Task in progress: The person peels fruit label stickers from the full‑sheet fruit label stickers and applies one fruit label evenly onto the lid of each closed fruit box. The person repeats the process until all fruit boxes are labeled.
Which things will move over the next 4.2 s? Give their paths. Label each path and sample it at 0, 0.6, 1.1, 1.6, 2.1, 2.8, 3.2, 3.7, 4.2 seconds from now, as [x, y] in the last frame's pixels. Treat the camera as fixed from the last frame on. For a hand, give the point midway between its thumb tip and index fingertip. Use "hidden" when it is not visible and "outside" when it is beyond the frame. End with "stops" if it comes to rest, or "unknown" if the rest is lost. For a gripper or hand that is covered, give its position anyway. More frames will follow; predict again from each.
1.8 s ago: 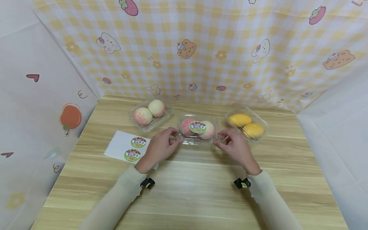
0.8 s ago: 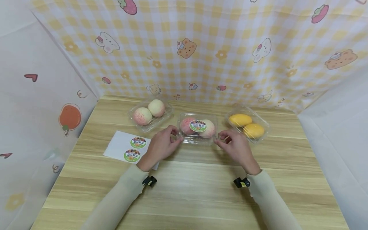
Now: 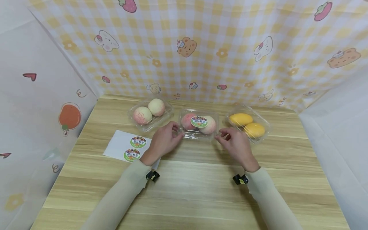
clear box of pink peaches: [198, 125] [199, 119] [200, 115] [201, 111] stops
left hand: [179, 130] [181, 125] [182, 120] [183, 116] [183, 115] [172, 124] [143, 125] [134, 126] [134, 125]
right hand: [216, 135] [217, 129] [217, 124] [216, 120] [217, 118] [214, 119] [195, 118] [175, 112] [171, 108]

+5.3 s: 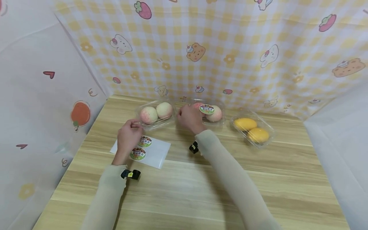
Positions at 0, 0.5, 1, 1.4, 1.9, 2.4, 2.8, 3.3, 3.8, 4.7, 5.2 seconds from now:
clear box of pale peaches: [157, 114] [158, 115] [162, 119] [164, 122] [168, 126] [172, 130] [179, 134] [190, 139] [198, 141] [204, 141] [204, 141]
left hand: [137, 124] [134, 122] [135, 122] [138, 122] [141, 123] [145, 126] [151, 131] [164, 137] [174, 139] [183, 140] [180, 141]
right hand: [178, 118] [175, 119] [175, 123] [176, 131] [178, 135] [182, 139] [191, 142] [205, 145] [214, 146] [223, 144] [224, 144]

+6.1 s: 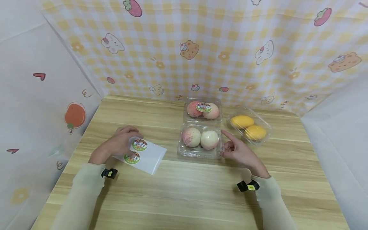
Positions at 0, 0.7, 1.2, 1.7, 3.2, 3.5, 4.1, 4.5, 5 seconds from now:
white sticker backing sheet: [136, 153] [138, 152] [141, 153] [138, 158] [175, 142] [190, 140] [200, 140] stops
round fruit label sticker: [140, 145] [140, 144] [142, 145] [138, 150] [168, 130] [183, 129] [195, 129] [198, 129] [200, 130]
left hand: [136, 147] [137, 149] [139, 150] [138, 154] [171, 132] [185, 131] [196, 130] [200, 130] [203, 130]
right hand: [220, 143] [221, 143] [221, 143] [220, 143] [221, 144] [221, 144] [223, 141] [216, 127] [203, 126]

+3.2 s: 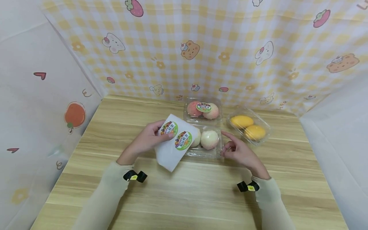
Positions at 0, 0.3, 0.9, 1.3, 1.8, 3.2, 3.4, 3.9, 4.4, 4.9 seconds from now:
white sticker backing sheet: [175, 142] [190, 139] [201, 140] [202, 140] [203, 140] [201, 137] [200, 137] [194, 131] [188, 127] [180, 122]
round fruit label sticker: [169, 130] [184, 128] [195, 128] [199, 129] [200, 129] [197, 134] [196, 134] [193, 131] stops
left hand: [172, 132] [186, 131] [196, 130] [201, 130] [204, 130] [196, 125] [193, 125] [184, 121] [177, 118] [168, 118]
right hand: [221, 143] [221, 143] [223, 141] [217, 127] [203, 125] [201, 129] [200, 130] [199, 132] stops

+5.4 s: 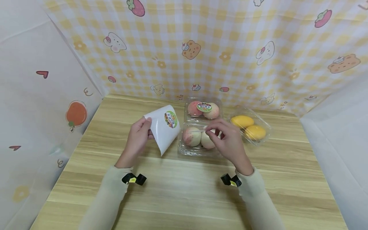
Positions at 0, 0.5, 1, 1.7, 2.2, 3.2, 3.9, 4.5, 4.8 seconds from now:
white sticker backing sheet: [163, 128] [153, 136] [143, 134] [137, 129] [138, 130] [139, 135] stops
round fruit label sticker: [198, 132] [202, 131] [203, 131] [205, 130] stops
left hand: [150, 120] [140, 127] [127, 127] [118, 123] [116, 120] [130, 124] [179, 124] [194, 128] [195, 128]
right hand: [205, 132] [207, 132] [208, 133] [211, 132] [212, 131] stops

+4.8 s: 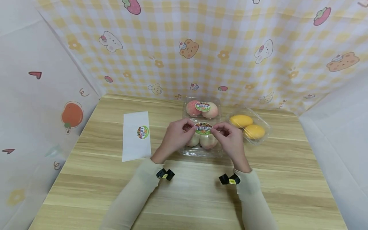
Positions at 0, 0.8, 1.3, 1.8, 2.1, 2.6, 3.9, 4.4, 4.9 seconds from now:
round fruit label sticker: [204, 129] [203, 132] [202, 134] [202, 136] stops
left hand: [194, 129] [195, 131] [195, 133] [195, 135] [194, 135] [195, 138] [194, 137] [192, 136] [191, 136]
right hand: [210, 129] [209, 132] [207, 135] [207, 136] stops

